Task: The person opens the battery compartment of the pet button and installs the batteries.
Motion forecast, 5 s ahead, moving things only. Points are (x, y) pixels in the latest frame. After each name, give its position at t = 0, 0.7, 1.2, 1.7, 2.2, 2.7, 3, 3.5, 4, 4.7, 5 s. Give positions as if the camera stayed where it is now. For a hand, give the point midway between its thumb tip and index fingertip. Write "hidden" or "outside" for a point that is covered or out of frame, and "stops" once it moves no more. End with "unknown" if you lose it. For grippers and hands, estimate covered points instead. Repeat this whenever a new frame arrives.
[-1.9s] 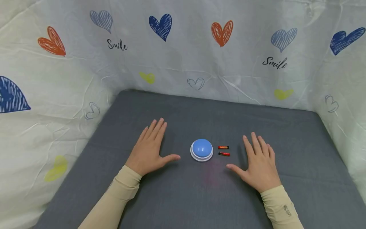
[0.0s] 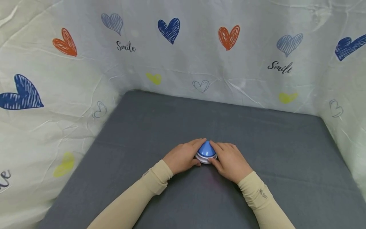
white battery cover: hidden hidden (206, 159) (207, 158) (206, 155) (204, 155) (205, 155) (205, 155) (206, 153) (233, 151) (251, 160)
right hand: (198, 149) (201, 146) (201, 146) (199, 146) (196, 153) (194, 154) (195, 154) (192, 155) (195, 157) (221, 154) (238, 162)

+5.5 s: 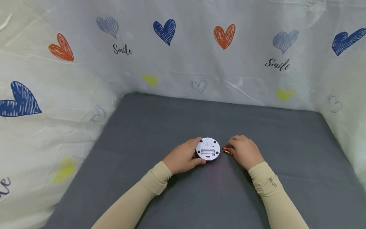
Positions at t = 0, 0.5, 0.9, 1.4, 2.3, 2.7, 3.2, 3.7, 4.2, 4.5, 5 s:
orange and black battery: (226, 149) (221, 144) (208, 150) (209, 150) (208, 151) (206, 153) (206, 151) (206, 151) (206, 151) (204, 151) hidden
orange and black battery: (228, 153) (228, 153) hidden hidden hidden hidden hidden (226, 154) (224, 145) (209, 149) (206, 153)
right hand: (216, 146) (210, 145) (199, 150) (204, 147) (204, 146) (202, 148) (205, 143) (214, 152) (209, 147) (195, 151) (191, 153)

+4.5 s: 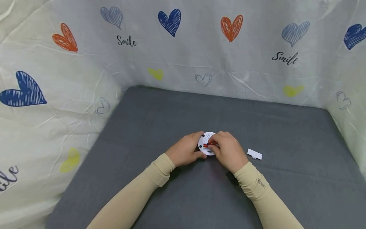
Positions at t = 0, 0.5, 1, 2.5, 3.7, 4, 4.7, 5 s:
white battery cover: (254, 154) (254, 154) (254, 154) hidden (233, 144) (212, 146) (209, 147) (209, 146)
orange and black battery: (213, 144) (209, 147) (212, 147) (211, 149) (211, 149) (208, 149) hidden hidden
right hand: (198, 145) (194, 147) (194, 142) (219, 143) (223, 148) (204, 150) (200, 150) (200, 149)

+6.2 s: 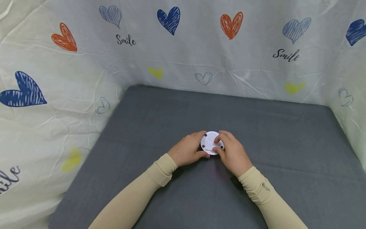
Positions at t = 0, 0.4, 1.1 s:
right hand: (203, 145) (203, 145) (214, 139)

